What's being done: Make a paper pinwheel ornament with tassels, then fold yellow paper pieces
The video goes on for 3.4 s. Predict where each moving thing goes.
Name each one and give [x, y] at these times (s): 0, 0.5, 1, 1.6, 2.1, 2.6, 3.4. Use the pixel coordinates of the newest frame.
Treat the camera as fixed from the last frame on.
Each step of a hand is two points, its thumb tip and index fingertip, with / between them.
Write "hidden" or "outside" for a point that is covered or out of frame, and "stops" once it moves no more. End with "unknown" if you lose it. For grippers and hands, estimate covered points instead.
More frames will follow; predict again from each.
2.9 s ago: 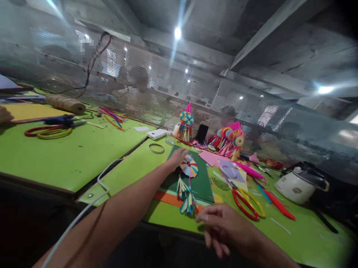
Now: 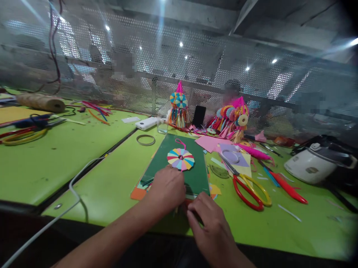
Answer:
right hand: [192, 209]/[190, 219] [184, 214]/[181, 223] [184, 212]/[184, 224] [182, 216]/[180, 228] [180, 218]/[179, 229] [178, 220]/[178, 231] [175, 225]/[177, 236]

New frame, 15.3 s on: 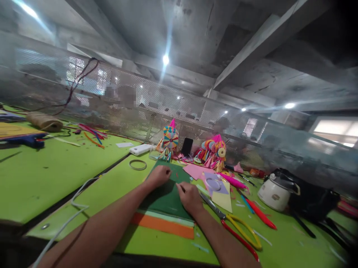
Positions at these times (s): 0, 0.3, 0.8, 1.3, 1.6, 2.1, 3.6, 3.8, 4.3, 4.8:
left hand: [172, 171]/[169, 176] [170, 175]/[167, 179] [168, 174]/[170, 176] [177, 184]/[180, 185] [178, 186]/[179, 186] stops
right hand: [178, 185]/[178, 192] [182, 182]/[183, 190] [183, 180]/[184, 188] [182, 184]/[179, 184] [182, 185]/[179, 187] [181, 186]/[180, 188] stops

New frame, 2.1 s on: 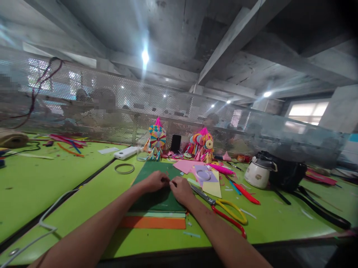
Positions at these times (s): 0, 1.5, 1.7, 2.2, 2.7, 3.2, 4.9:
right hand: [171, 183]/[170, 186] [171, 186]/[169, 187] [171, 186]/[169, 187] [171, 186]/[169, 187] [171, 186]/[169, 187] [171, 186]/[169, 187] [220, 202]/[221, 207]

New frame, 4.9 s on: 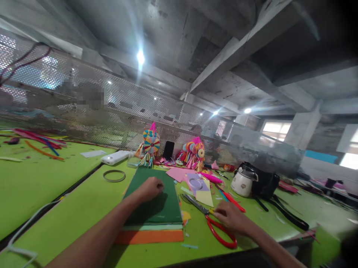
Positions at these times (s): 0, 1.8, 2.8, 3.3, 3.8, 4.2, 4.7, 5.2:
scissors with red and yellow handles: [210, 216] [228, 202] [232, 204] stops
clear tape ring: [196, 184] [196, 184] [206, 177] hidden hidden hidden hidden hidden
small yellow paper piece: hidden hidden hidden hidden hidden [182, 168] [176, 176] hidden
right hand: [215, 212]/[216, 217] [226, 198]/[228, 195] [207, 181]/[206, 182] [199, 179]/[200, 180] [179, 179]/[181, 176] [189, 171]/[189, 176] [184, 177]/[183, 179] [186, 182]/[184, 185]

